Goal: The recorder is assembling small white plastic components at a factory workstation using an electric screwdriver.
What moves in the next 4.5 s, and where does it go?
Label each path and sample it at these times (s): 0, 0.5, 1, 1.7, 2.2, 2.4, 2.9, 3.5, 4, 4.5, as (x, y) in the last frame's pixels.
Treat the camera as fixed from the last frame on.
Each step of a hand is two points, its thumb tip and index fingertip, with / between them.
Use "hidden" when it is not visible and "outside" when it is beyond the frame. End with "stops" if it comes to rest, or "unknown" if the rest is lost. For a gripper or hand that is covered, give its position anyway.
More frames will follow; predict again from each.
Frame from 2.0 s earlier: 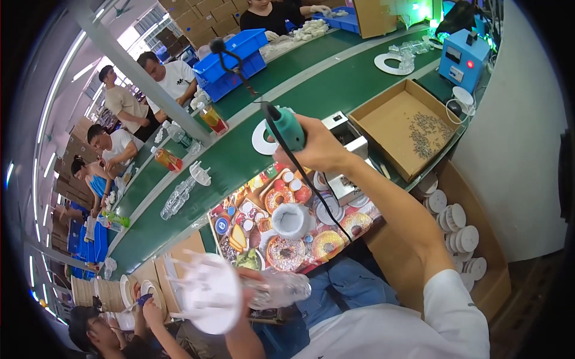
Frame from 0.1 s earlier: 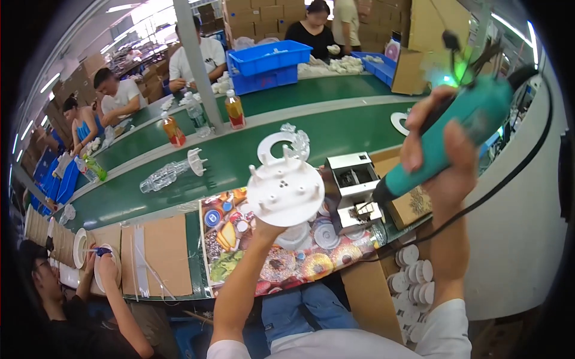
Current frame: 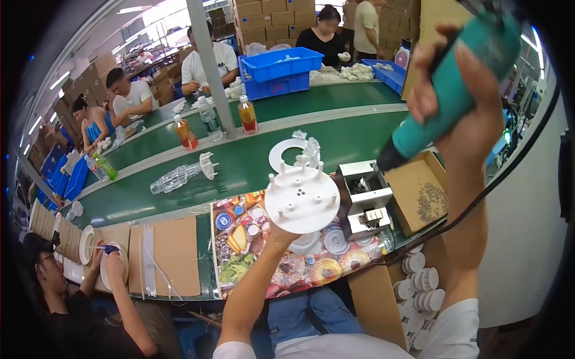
teal electric screwdriver: (449, 94) (317, 70) (308, 83) (300, 93) (462, 118) (437, 171) (403, 187) (446, 153) (368, 87) (361, 91)
left hand: (315, 216)/(292, 180) (314, 207)/(308, 172) (311, 204)/(307, 176) (319, 210)/(307, 174) (318, 210)/(303, 177) (309, 209)/(293, 176) (245, 203)/(283, 171) (301, 208)/(294, 173) (316, 209)/(305, 178) (314, 209)/(299, 177)
right hand: (466, 49)/(430, 23) outside/(285, 7) outside/(276, 12) (254, 38)/(266, 44) (475, 94)/(457, 55) (413, 173)/(422, 142) (385, 188)/(394, 172) (434, 144)/(434, 115) outside/(343, 1) (332, 3)/(340, 12)

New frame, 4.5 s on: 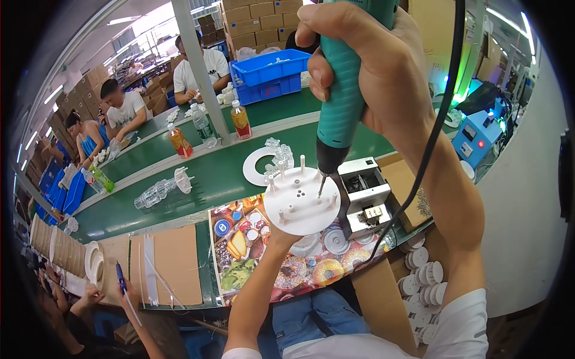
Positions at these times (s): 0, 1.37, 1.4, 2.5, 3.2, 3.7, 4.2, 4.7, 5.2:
teal electric screwdriver: (343, 85) (445, 85) (443, 99) (418, 171) (408, 138) (394, 138) (406, 141) stops
clear plastic figure with white pegged base: (302, 202) (297, 202) (297, 202) (282, 208) (276, 218) (274, 215) stops
left hand: (309, 212)/(291, 180) (311, 214)/(298, 185) (309, 212)/(296, 184) (241, 206)/(268, 181) (271, 194)/(289, 188) (252, 206)/(280, 189) (269, 212)/(269, 204) (263, 213)/(272, 199) (256, 205)/(273, 188)
right hand: outside/(317, 7) (438, 62)/(415, 45) (433, 83)/(419, 59) (399, 175)/(402, 152) (428, 112)/(414, 96) (407, 116)/(397, 102) (417, 120)/(406, 105) unknown

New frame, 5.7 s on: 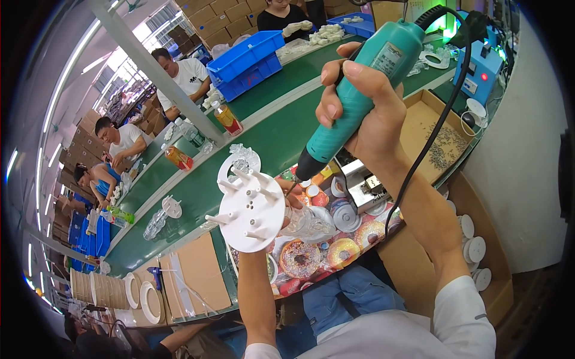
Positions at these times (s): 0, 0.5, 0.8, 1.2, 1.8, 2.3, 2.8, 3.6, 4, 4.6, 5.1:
teal electric screwdriver: (359, 94) (418, 35) (271, 27) (174, 96) (154, 120) (143, 150) (99, 123) (390, 181) (389, 184) (396, 173) (377, 182)
clear plastic figure with white pegged base: (265, 214) (283, 195) (291, 185) (288, 186) (288, 187) (288, 190) (283, 190) (223, 175) (260, 120) (266, 130) (254, 143)
left hand: (278, 211)/(282, 180) (310, 204)/(294, 179) (316, 190)/(297, 164) (317, 188)/(307, 166) (318, 191)/(298, 166) (315, 195)/(303, 175) (311, 185)/(301, 166) (201, 150)/(198, 145) (281, 107)/(268, 91) (298, 117)/(296, 108) (283, 140)/(277, 118)
right hand: (355, 65)/(341, 49) outside unknown

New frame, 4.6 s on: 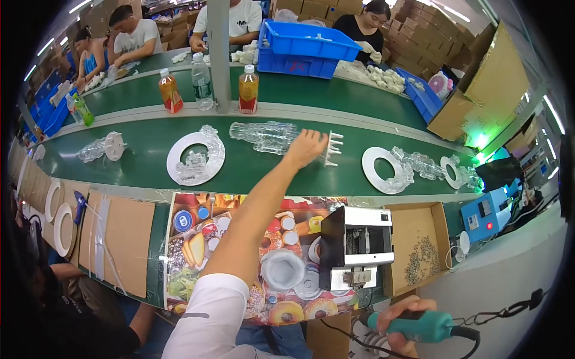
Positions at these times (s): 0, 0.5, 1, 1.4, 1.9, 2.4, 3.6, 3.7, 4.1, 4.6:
teal electric screwdriver: (415, 325) (396, 323) (370, 296) (359, 300) (339, 270) (354, 271) stops
clear plastic figure with white pegged base: (283, 139) (262, 142) stops
clear plastic figure: (425, 165) (425, 165) (425, 165) (425, 165) (425, 165) (425, 165) (419, 157) (431, 153) (478, 218) outside
left hand: (319, 146)/(324, 136) (287, 155)/(298, 130) (294, 263)/(298, 232) (280, 278)/(283, 257) (274, 283)/(277, 260) (271, 286)/(274, 263) (278, 290)/(276, 263) (277, 292)/(277, 262) (266, 304)/(261, 281) outside/(276, 345)
right hand: (392, 342)/(415, 299) (373, 335)/(399, 294) (330, 308)/(355, 274) (324, 310)/(341, 281) (307, 287)/(328, 249) (394, 226)/(414, 191) (417, 165)/(417, 167) (426, 159)/(426, 164) (489, 243)/(485, 230) outside/(343, 350)

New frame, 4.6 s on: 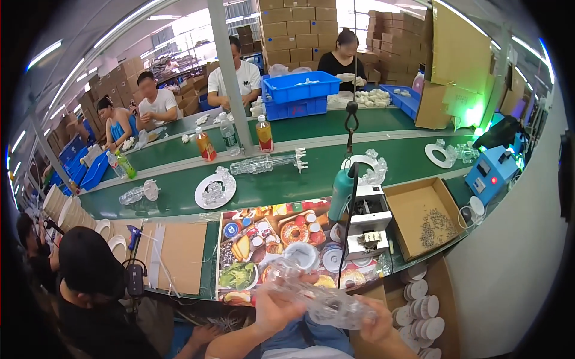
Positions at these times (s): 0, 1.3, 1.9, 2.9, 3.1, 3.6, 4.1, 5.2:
clear plastic figure: (319, 298) (331, 311) (325, 303) (393, 313) (395, 316) (387, 317) (384, 316) (380, 317)
white pegged plastic disc: hidden (454, 317) (429, 307) (443, 293) (439, 296) (429, 295) (425, 293) (415, 293)
left hand: (309, 304)/(305, 273) (249, 273)/(257, 261) (283, 288)/(280, 273) (408, 314)/(407, 313) (412, 316)/(411, 317) (407, 314)/(406, 315) (405, 312)/(404, 313) (403, 312)/(410, 306)
right hand: (361, 316)/(369, 295) (346, 331)/(359, 316) (426, 316)/(424, 315) (447, 312)/(441, 314) (443, 314)/(440, 313) (434, 314)/(435, 311) (429, 311)/(431, 308) (422, 317)/(425, 309)

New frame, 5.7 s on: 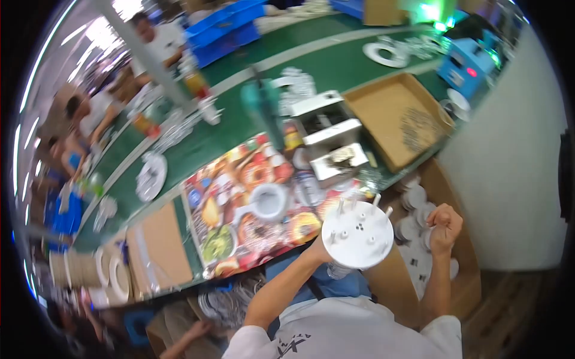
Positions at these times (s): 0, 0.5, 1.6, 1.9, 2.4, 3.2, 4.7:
teal electric screwdriver: (264, 108) (265, 118) (366, 120) (359, 122) (377, 45) (113, 78) outside
clear plastic figure: (341, 267) (208, 260) (275, 213) (269, 223) (267, 226) (254, 228) (263, 208)
white pegged plastic disc: (358, 234) (128, 259) (229, 193) (230, 191) (249, 182) (249, 179) (241, 164)
left hand: (354, 249)/(352, 212) (160, 264)/(169, 231) (200, 185)/(214, 162) (186, 198)/(206, 161) (203, 183)/(218, 156) (265, 201)/(239, 152) (260, 177)/(232, 148)
right hand: (440, 218)/(430, 217) (273, 155)/(271, 98) (342, 126)/(355, 97) (340, 127)/(349, 101) outside unknown

